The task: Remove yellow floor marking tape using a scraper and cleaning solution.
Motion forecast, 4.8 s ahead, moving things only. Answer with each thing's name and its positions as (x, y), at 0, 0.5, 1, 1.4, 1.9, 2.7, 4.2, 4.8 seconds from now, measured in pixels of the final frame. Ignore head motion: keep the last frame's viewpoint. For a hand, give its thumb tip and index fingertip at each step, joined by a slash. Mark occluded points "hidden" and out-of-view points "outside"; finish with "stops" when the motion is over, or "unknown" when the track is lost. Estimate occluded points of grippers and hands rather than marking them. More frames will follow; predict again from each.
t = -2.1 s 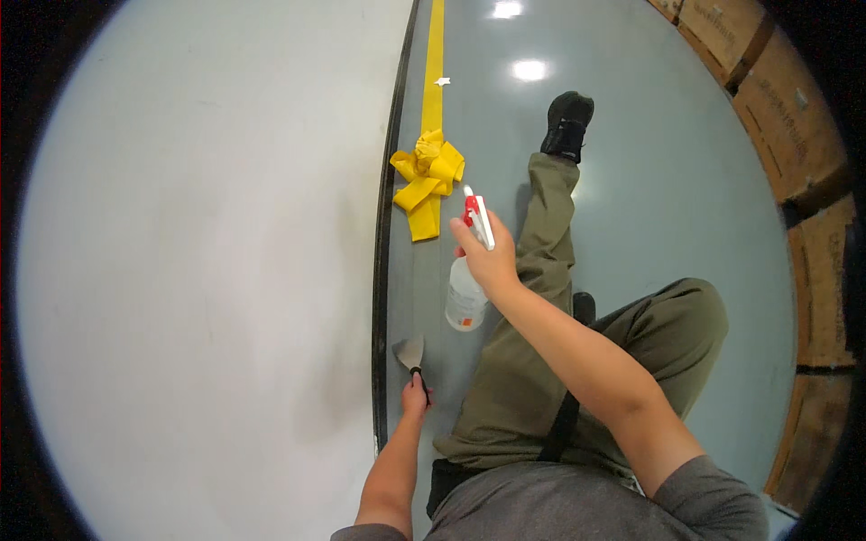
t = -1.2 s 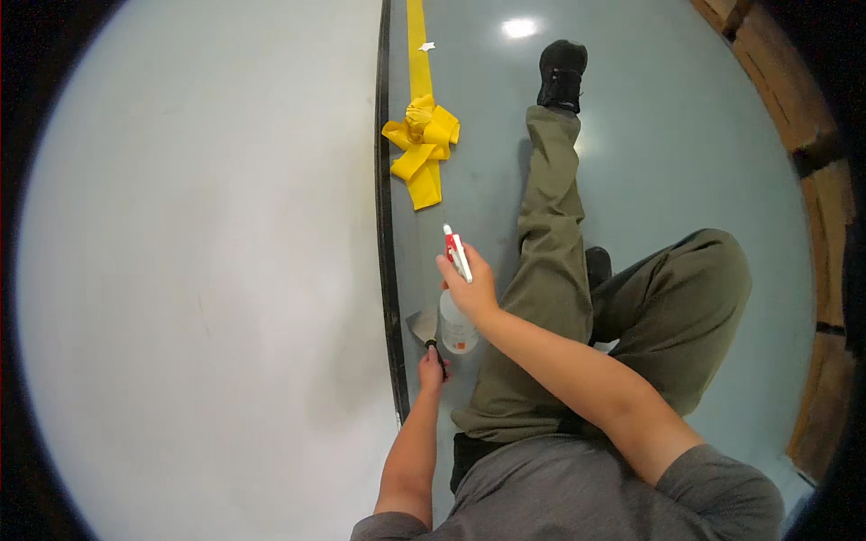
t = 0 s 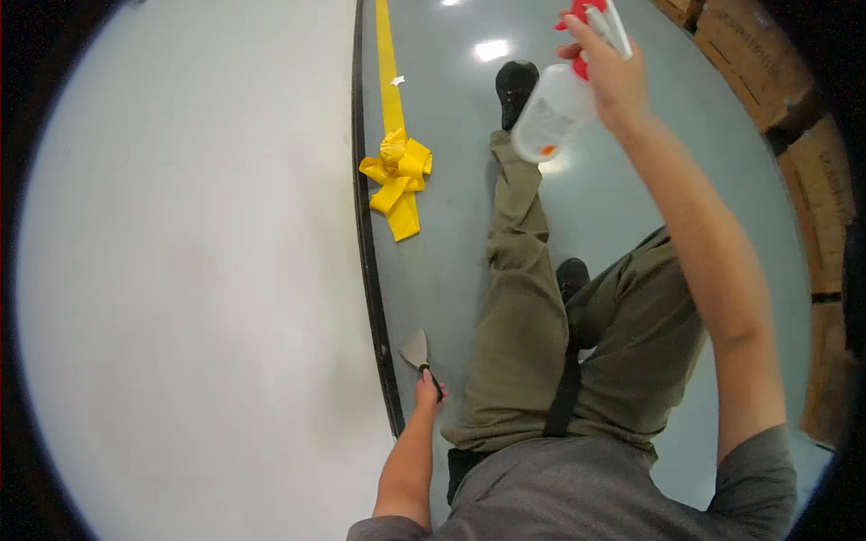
clear spray bottle with red trigger: (568, 89) (667, 195) (645, 229) (637, 209) (639, 206) (605, 203) stops
metal scraper with black handle: (419, 357) (423, 357) (435, 351) (427, 339) hidden hidden hidden (399, 224)
small white stool: hidden hidden hidden hidden hidden (546, 343) (542, 195) hidden
left hand: (425, 369)/(436, 377) (439, 371)/(437, 380) (450, 370)/(443, 373) (443, 358)/(441, 364) (434, 367)/(443, 367) (501, 376)/(506, 387) (400, 254)/(398, 267) (405, 238)/(397, 250)
right hand: (572, 27)/(568, 29) (664, 188)/(668, 181) (648, 211)/(652, 201) (638, 206)/(649, 187) (633, 210)/(651, 194) (673, 271)/(684, 259) (576, 170)/(585, 163) (660, 157)/(657, 155)

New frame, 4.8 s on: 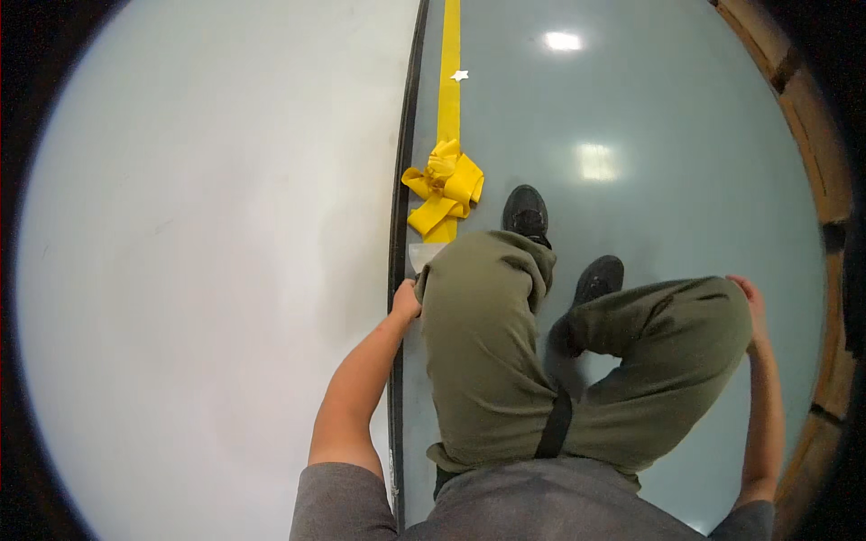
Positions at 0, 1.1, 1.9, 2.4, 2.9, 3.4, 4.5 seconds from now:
metal scraper with black handle: (424, 260) (419, 164) (440, 288) (447, 289) (433, 299) (420, 286) (459, 278)
yellow floor marking tape: (445, 188) (451, 135) (432, 177) (445, 177) (436, 173) (431, 170) (443, 171)
left hand: (426, 281)/(418, 287) (418, 173)/(424, 186) (449, 299)/(453, 308) (453, 296)/(456, 306) (434, 307)/(437, 317) (417, 297)/(419, 308) (465, 278)/(479, 296)
right hand: (733, 282)/(731, 271) (680, 238)/(671, 235) (689, 247)/(680, 239) (688, 247)/(680, 238) (683, 248)/(674, 239) (683, 253)/(674, 241) (688, 266)/(679, 251)

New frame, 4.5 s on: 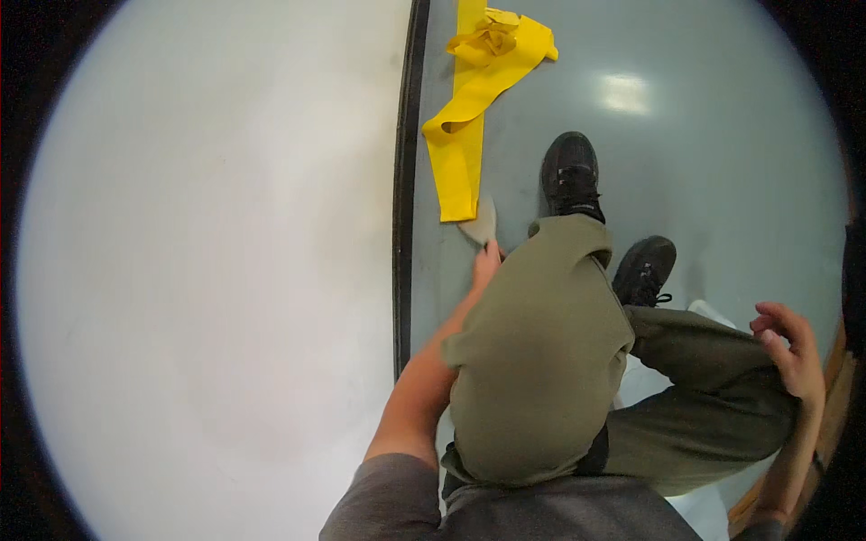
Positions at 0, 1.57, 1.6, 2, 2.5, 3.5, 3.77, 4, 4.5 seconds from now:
metal scraper with black handle: (483, 230) (447, 241) (444, 233) (429, 231) (435, 145) (464, 227) (461, 248) (450, 240) (446, 247)
left hand: (490, 232)/(505, 253) (451, 243)/(455, 258) (447, 242)/(450, 258) (431, 246)/(436, 261) (439, 152)/(445, 169) (459, 243)/(466, 258) (455, 256)/(462, 269) (449, 249)/(453, 265) (444, 250)/(443, 264)

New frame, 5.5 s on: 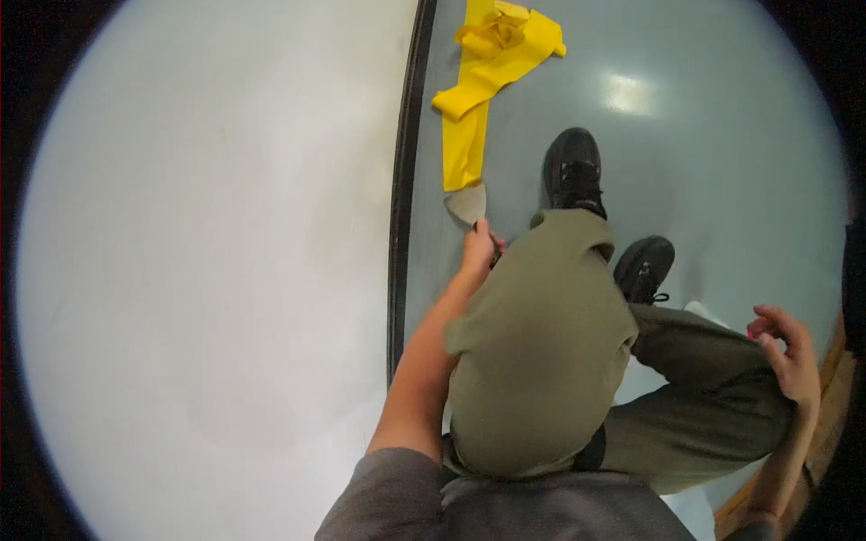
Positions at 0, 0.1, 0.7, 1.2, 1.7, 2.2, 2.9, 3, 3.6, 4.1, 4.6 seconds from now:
metal scraper with black handle: (471, 211) (466, 222) (488, 206) (466, 215) (449, 218) (441, 227) (470, 211) (456, 221) (478, 202) (463, 217) (465, 233)
yellow floor marking tape: (479, 78) (470, 80) (492, 79) (472, 80) (480, 80) (462, 75) (478, 78) (455, 75) (478, 74) (476, 77) (469, 77)
left hand: (481, 219)/(497, 239) (476, 236)/(484, 253) (490, 212)/(501, 239) (473, 227)/(480, 248) (449, 225)/(449, 245) (444, 238)/(447, 255) (471, 218)/(487, 238) (473, 228)/(481, 249) (485, 205)/(503, 226) (460, 232)/(461, 253) (465, 244)/(462, 261)

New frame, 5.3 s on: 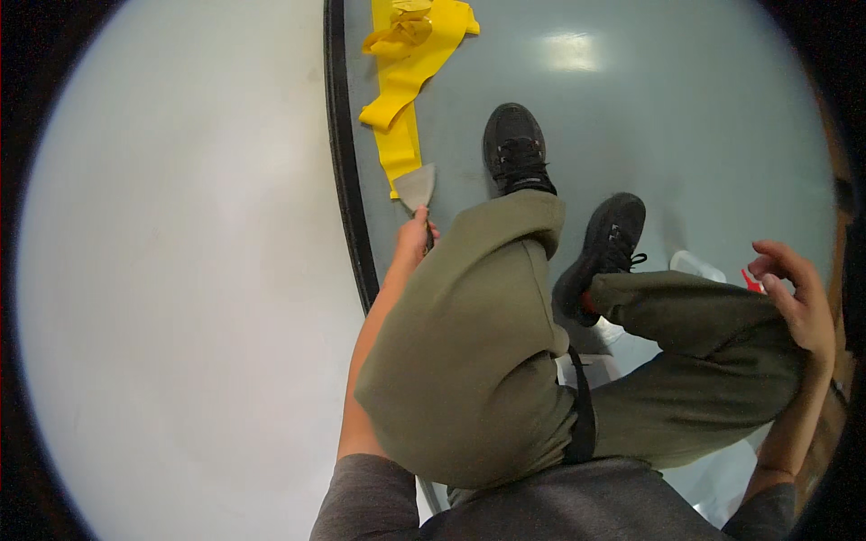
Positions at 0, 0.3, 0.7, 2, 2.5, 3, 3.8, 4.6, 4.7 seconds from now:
metal scraper with black handle: (418, 195) (431, 225) (428, 220) (427, 219) (439, 203) (422, 203) (431, 222) (423, 202) (421, 217)
left hand: (422, 206)/(433, 222) (436, 235)/(442, 247) (426, 229)/(444, 246) (438, 229)/(445, 247) (465, 221)/(455, 228) (420, 217)/(429, 231) (434, 235)/(442, 256) (425, 224)/(436, 239) (423, 223)/(435, 238)

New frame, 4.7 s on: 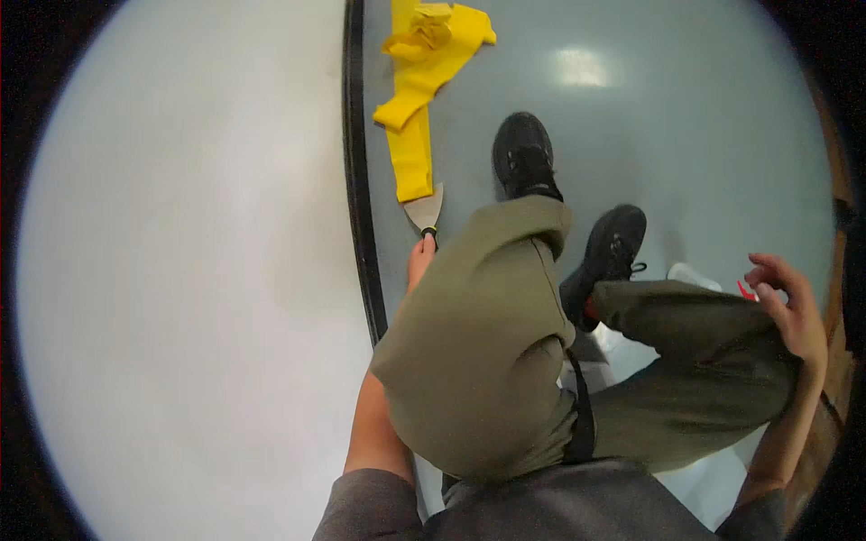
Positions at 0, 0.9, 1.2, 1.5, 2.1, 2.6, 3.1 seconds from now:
metal scraper with black handle: (426, 216) (400, 200) (406, 167) (401, 179) (417, 221) (417, 226) (425, 218)
left hand: (428, 222)/(439, 238) (402, 218)/(406, 231) (415, 177)/(420, 190) (404, 197)/(411, 209) (419, 221)/(427, 242) (418, 233)/(411, 243) (424, 217)/(414, 221)

